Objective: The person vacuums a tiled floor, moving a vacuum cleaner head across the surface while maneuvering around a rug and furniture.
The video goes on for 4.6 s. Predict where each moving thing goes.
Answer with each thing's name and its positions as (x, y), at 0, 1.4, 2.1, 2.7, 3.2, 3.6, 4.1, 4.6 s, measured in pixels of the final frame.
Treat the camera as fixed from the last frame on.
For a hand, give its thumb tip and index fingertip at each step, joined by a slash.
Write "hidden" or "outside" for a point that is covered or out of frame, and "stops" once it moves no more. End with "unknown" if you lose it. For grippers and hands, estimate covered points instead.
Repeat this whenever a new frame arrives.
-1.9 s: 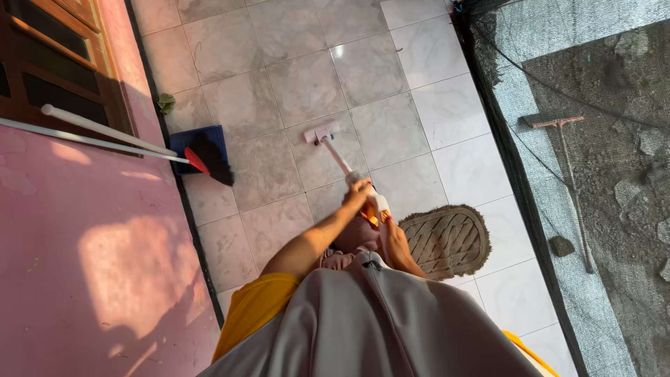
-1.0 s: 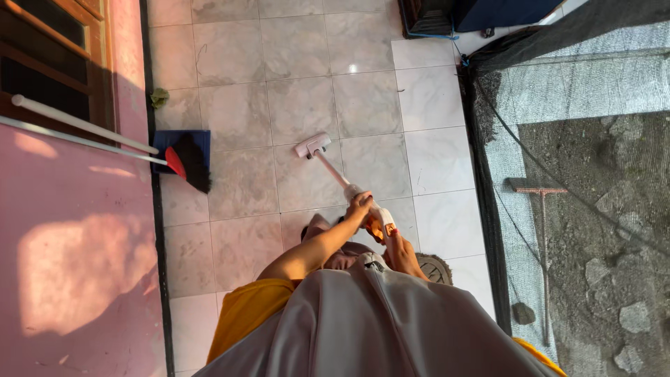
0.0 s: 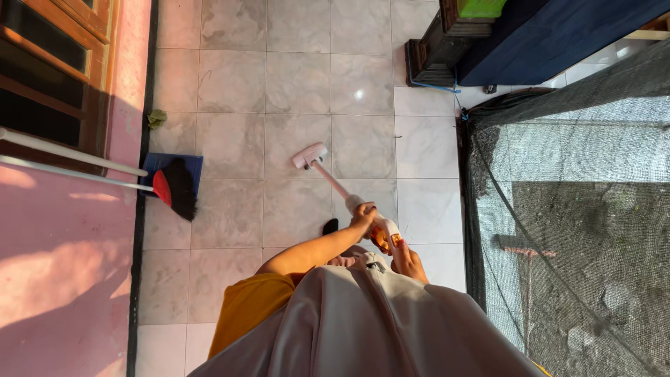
white and orange stick vacuum cleaner: (352, 201) (404, 136) (383, 93) (362, 67) (401, 37) (384, 24) (336, 15) (327, 4)
left hand: (377, 203)/(373, 199) (417, 136)/(415, 131) (397, 86)/(394, 85) (367, 64)/(365, 64) (409, 25)/(403, 27) (385, 20)/(380, 21) (336, 13)/(331, 15) outside/(323, 3)
right hand: (403, 241)/(389, 254) (464, 144)/(455, 164) (436, 93)/(430, 114) (410, 58)/(407, 80) (454, 3)/(456, 26) outside/(438, 6) outside outside

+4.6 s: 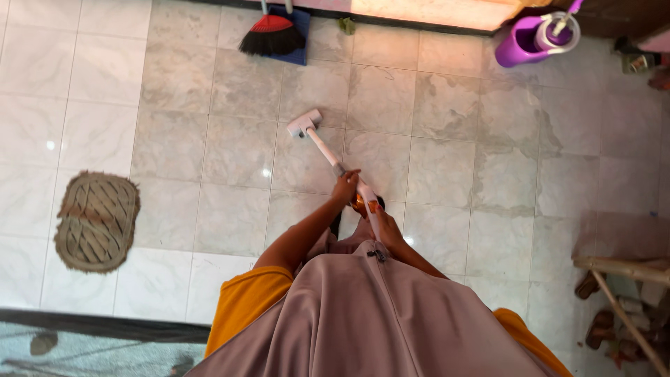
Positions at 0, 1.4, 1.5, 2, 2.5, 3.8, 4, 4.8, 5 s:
white and orange stick vacuum cleaner: (339, 169) (275, 97) (272, 98) (277, 89) (205, 57) (114, 40) (117, 38) (41, 3) outside
left hand: (356, 175)/(359, 171) (290, 96)/(291, 92) (281, 90)/(282, 86) (295, 78)/(296, 77) (216, 48)/(219, 48) (128, 24)/(134, 24) (135, 25)/(141, 26) outside outside
right hand: (379, 206)/(367, 222) (322, 95)/(324, 117) (313, 90)/(315, 115) (330, 69)/(335, 94) (244, 31)/(252, 58) (150, 5)/(165, 32) outside/(165, 25) outside outside

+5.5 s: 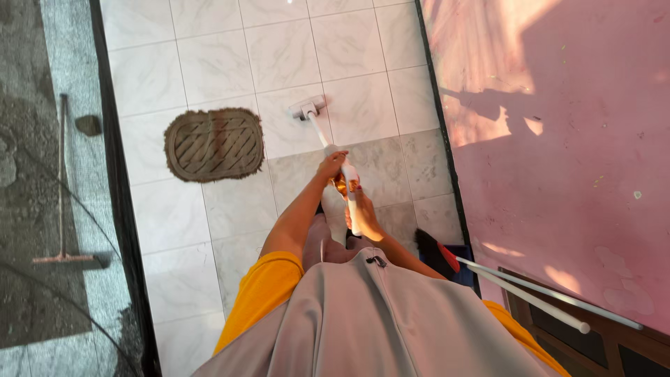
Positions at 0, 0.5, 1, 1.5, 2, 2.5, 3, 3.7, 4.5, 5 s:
white and orange stick vacuum cleaner: (331, 151) (322, 132) (296, 72) (311, 47) outside outside outside outside outside outside
left hand: (345, 153)/(349, 151) (344, 136)/(348, 136) (313, 76)/(319, 77) (330, 55)/(335, 58) (300, 0)/(306, 4) outside outside outside outside outside
right hand: (360, 188)/(344, 200) (367, 168)/(348, 183) (325, 105)/(312, 124) (353, 70)/(340, 92) (311, 15)/(295, 37) outside/(292, 21) outside outside outside outside

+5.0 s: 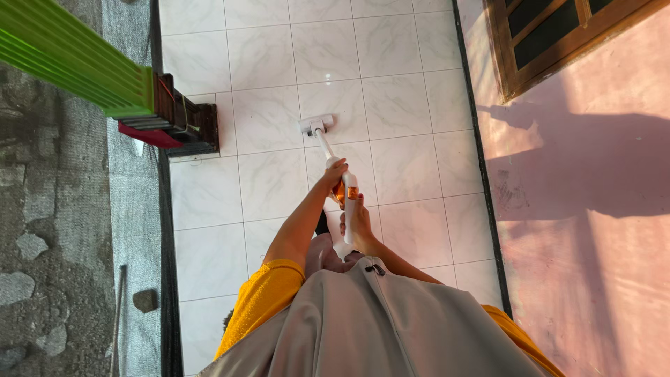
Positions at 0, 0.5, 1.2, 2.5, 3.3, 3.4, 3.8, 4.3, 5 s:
white and orange stick vacuum cleaner: (333, 162) (334, 161) (321, 101) (312, 19) outside outside outside outside outside
left hand: (349, 161)/(348, 156) (355, 164)/(348, 158) (340, 98)/(339, 103) (331, 29)/(336, 30) outside outside outside outside outside
right hand: (362, 196)/(343, 208) (375, 194)/(356, 211) (357, 122)/(339, 141) (350, 28)/(334, 51) outside outside outside outside outside

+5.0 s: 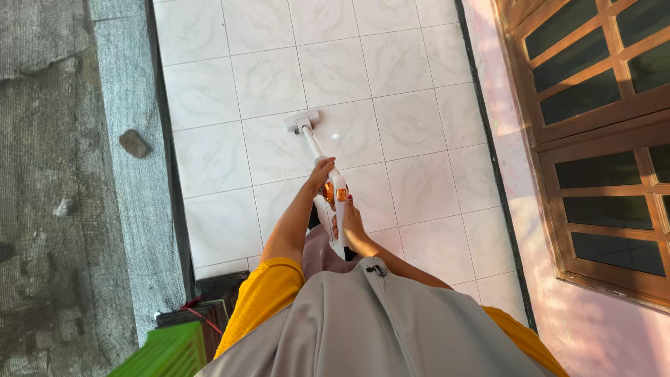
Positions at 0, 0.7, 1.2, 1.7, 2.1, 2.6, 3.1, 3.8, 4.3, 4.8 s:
white and orange stick vacuum cleaner: (321, 161) (301, 132) (297, 109) (290, 60) (293, 48) (276, 1) outside outside outside outside
left hand: (336, 159)/(339, 153) (323, 134)/(328, 132) (314, 113)/(319, 110) (306, 63)/(311, 62) (311, 53)/(315, 52) (294, 7)/(299, 8) outside outside outside outside
right hand: (351, 196)/(334, 211) (332, 164)/(311, 179) (320, 140)/(301, 158) (313, 85)/(296, 106) (324, 70)/(310, 99) (301, 26)/(283, 44) outside/(271, 5) outside outside outside

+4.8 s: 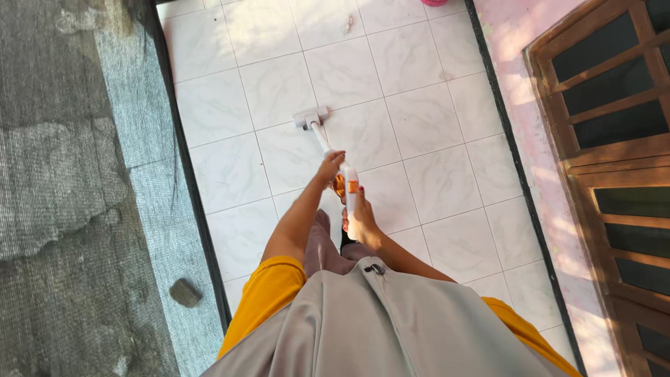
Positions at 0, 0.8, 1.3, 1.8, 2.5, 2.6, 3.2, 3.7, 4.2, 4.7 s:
white and orange stick vacuum cleaner: (331, 155) (303, 117) (293, 93) (315, 74) (345, 56) (354, 61) (384, 12) (362, 46) (398, 52) (378, 100)
left hand: (346, 152)/(348, 148) (320, 123)/(324, 120) (312, 101)/(317, 99) (331, 89)/(337, 90) (362, 74)/(366, 78) (367, 82)/(372, 86) (390, 29)/(395, 38) (357, 67)/(361, 77) (390, 70)/(392, 81) (369, 117)/(371, 127)
right hand: (363, 188)/(344, 202) (333, 152)/(314, 167) (316, 131)/(297, 143) (332, 108)/(310, 119) (362, 94)/(338, 103) (365, 99)/(339, 107) (363, 39)/(344, 39) (317, 63)/(302, 55) (357, 52)/(343, 42) (330, 100)/(325, 86)

